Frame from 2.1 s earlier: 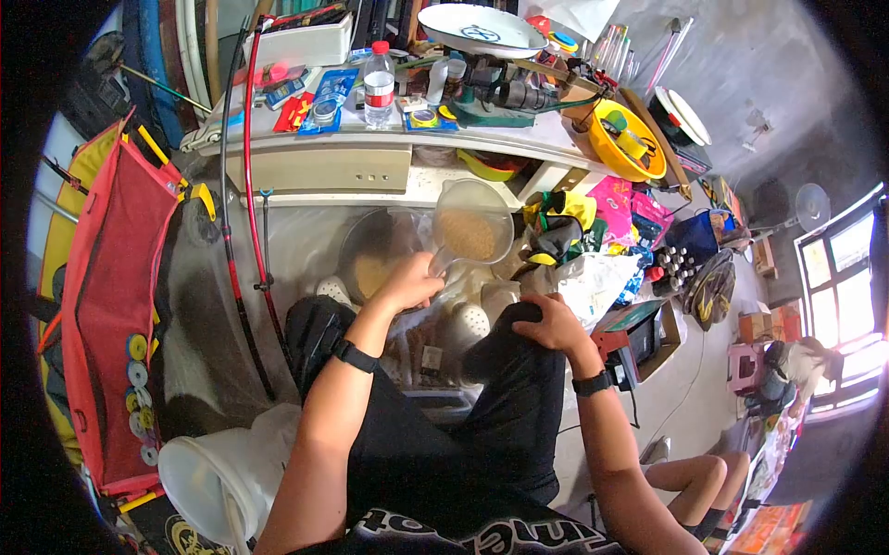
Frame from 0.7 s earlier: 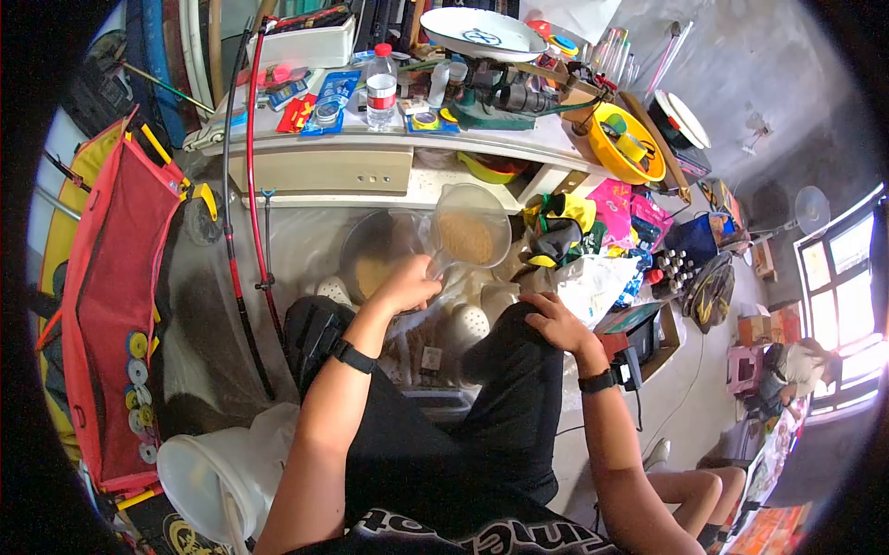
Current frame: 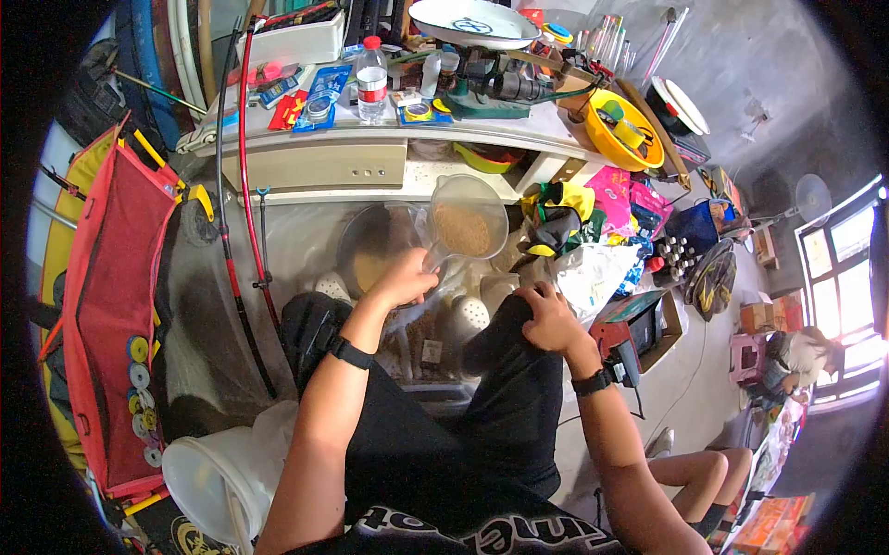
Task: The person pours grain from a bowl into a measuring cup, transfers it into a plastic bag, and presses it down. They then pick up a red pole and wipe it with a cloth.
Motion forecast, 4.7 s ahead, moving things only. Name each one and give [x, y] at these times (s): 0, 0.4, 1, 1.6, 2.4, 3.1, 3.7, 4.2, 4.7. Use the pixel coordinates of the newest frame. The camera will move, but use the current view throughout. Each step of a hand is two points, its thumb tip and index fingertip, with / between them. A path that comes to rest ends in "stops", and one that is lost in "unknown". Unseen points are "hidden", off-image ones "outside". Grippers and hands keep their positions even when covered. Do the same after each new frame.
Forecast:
clear plastic measuring cup: [467, 219] [464, 220] [465, 218] [450, 197] [457, 182] [461, 189] [473, 163] [558, 76] [566, 17]
left hand: [436, 279]/[433, 274] [433, 280]/[431, 276] [435, 283]/[435, 276] [436, 267]/[437, 257] [438, 243]/[446, 233] [440, 238]/[446, 235] [461, 244]/[463, 222] [440, 269]/[446, 253] [432, 272]/[436, 267]
right hand: [530, 324]/[520, 292] [537, 320]/[521, 291] [503, 309]/[500, 295] [432, 239]/[420, 259] [426, 228]/[418, 221] [430, 230]/[424, 225] [451, 218]/[443, 210] [588, 122]/[572, 116] [581, 30]/[574, 32]

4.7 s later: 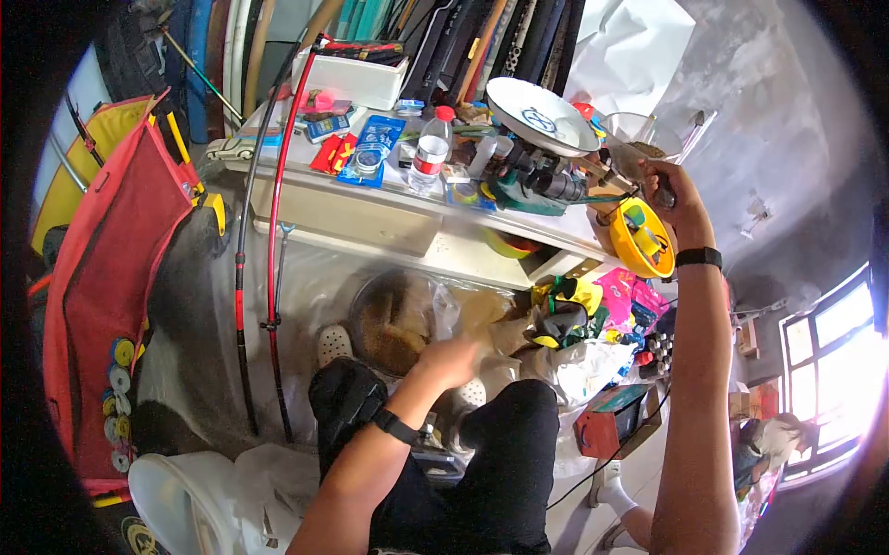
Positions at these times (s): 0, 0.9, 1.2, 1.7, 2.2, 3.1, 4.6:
clear plastic measuring cup: [640, 146] [619, 110] [606, 103] [595, 96] [599, 89] [596, 88] [410, 281]
left hand: [467, 364]/[470, 358] [469, 359]/[470, 354] [469, 358]/[472, 351] [474, 354]/[475, 349] [475, 353]/[476, 349] [483, 356]/[485, 349] [483, 363]/[483, 358]
right hand: [649, 163]/[643, 163] [620, 146]/[619, 151] [608, 145]/[607, 149] [605, 141]/[605, 147] [611, 138]/[609, 143] [610, 141]/[611, 140] [450, 311]/[450, 312]

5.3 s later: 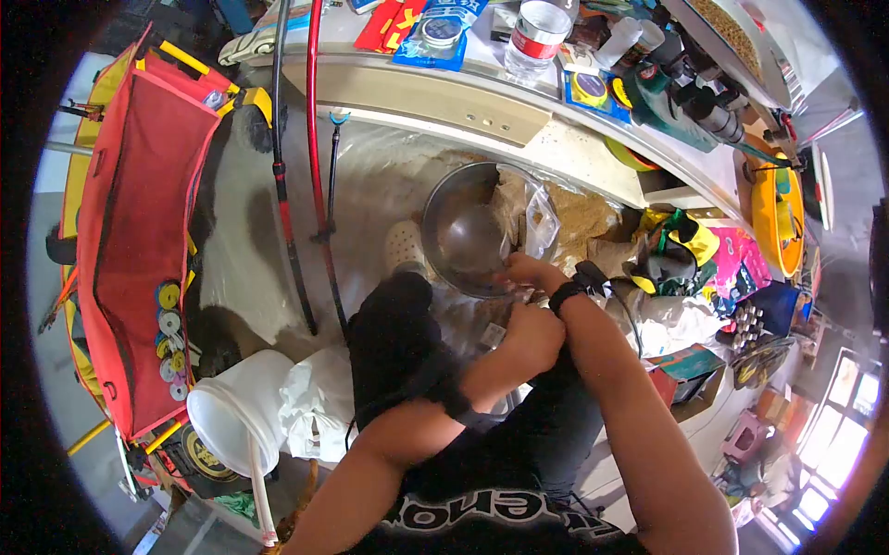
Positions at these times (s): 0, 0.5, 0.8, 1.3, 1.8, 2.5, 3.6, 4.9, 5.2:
left hand: [543, 345]/[542, 339] [547, 342]/[549, 334] [558, 327]/[565, 307] [548, 313]/[560, 294] [572, 287]/[571, 269] [596, 299]/[593, 277] [596, 298]/[596, 275] [589, 304]/[591, 273] [588, 302]/[589, 273]
right hand: [495, 281]/[498, 278] [510, 254]/[513, 248] [516, 258]/[529, 284] [520, 255]/[523, 249] [572, 229]/[577, 229] [576, 239]/[583, 235] [569, 230]/[584, 238] [568, 235]/[581, 233] [565, 236]/[576, 233]

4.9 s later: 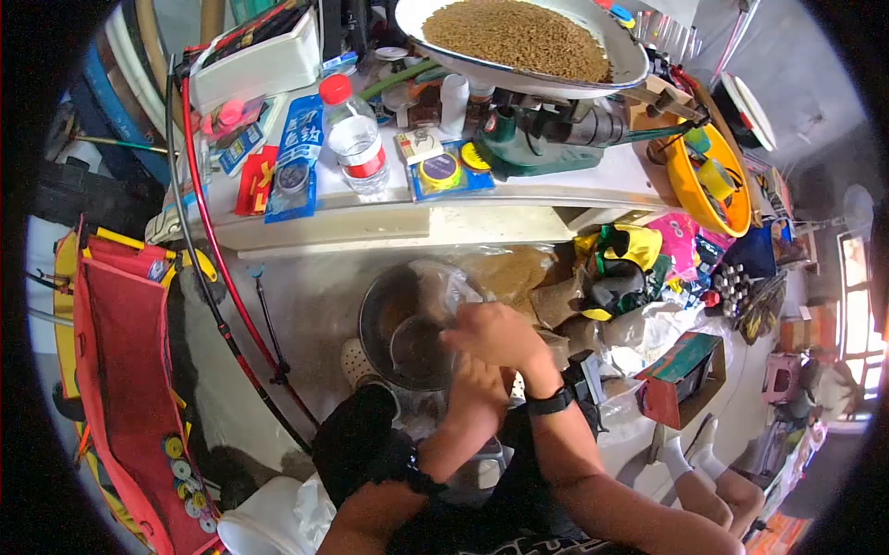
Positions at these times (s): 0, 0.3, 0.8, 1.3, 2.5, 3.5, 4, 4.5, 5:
left hand: [508, 381]/[501, 351] [507, 379]/[500, 352] [508, 374]/[503, 355] [507, 385]/[497, 358] [519, 381]/[506, 348] [511, 415]/[518, 370] [506, 425]/[521, 395] [492, 459]/[514, 445] [396, 534]/[423, 529]
right hand: [447, 336]/[467, 324] [448, 337]/[466, 324] [449, 337]/[464, 325] [450, 338]/[464, 327] [454, 339]/[472, 330] [472, 363]/[491, 346] [483, 394]/[507, 370] [572, 389]/[589, 374] [571, 514]/[601, 477]

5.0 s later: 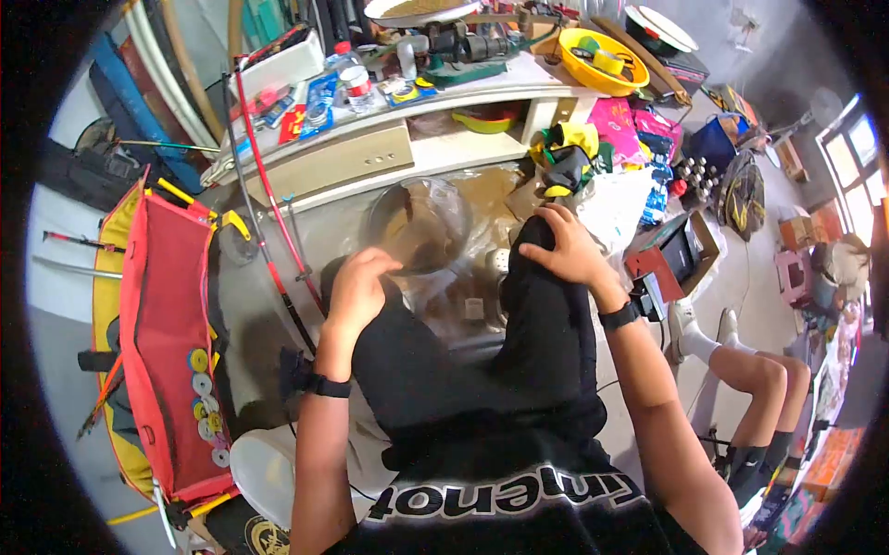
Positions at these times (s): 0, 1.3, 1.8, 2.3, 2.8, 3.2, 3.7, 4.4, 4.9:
white enamel bowl with blue emblem: [421, 8] [421, 8] [421, 8] [421, 8] [417, 6] [424, 4] outside [519, 175] [516, 181]
left hand: [372, 274]/[394, 266] [390, 298]/[400, 291] [390, 293]/[399, 287] [382, 296]/[390, 288] [371, 300]/[378, 292] [369, 291]/[373, 278] [425, 261]/[418, 265] [452, 271]/[457, 278] [438, 209]/[433, 217]
right hand: [527, 247]/[541, 209] [500, 262]/[504, 242] [491, 261]/[497, 244] [513, 35]/[507, 44] outside/[457, 11] [463, 1]/[459, 5] outside [571, 226]/[566, 212] [564, 227]/[561, 215]

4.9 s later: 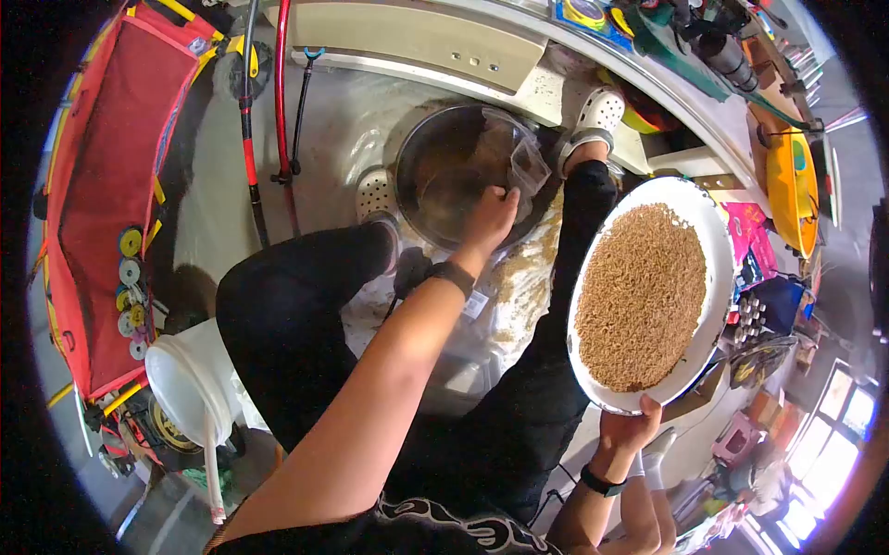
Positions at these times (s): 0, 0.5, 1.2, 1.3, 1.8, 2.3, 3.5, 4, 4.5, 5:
clear plastic measuring cup: [451, 198] [451, 198] [457, 200] [458, 198] [463, 174] [464, 220] [491, 239] [492, 231] [498, 223] [499, 223]
white enamel bowl with blue emblem: [650, 294] [652, 285] [608, 230] [607, 230] [623, 235] [635, 236] [648, 221] [636, 193] [639, 186] [643, 182]
left hand: [515, 193]/[501, 191] [513, 182]/[497, 182] [480, 256]/[481, 257] [476, 253]/[476, 255] [461, 259]/[462, 268] [446, 351]/[458, 358] [466, 351]/[470, 360] [473, 337]/[477, 346] [479, 326]/[482, 336] [479, 326]/[483, 332]
right hand: [645, 400]/[651, 360] [645, 389]/[650, 353] [624, 337]/[632, 301] [621, 334]/[628, 302] [630, 347]/[643, 311] [633, 362]/[652, 323] [644, 348]/[673, 310] [645, 304]/[664, 279] [641, 306]/[667, 271] [648, 304]/[679, 273]

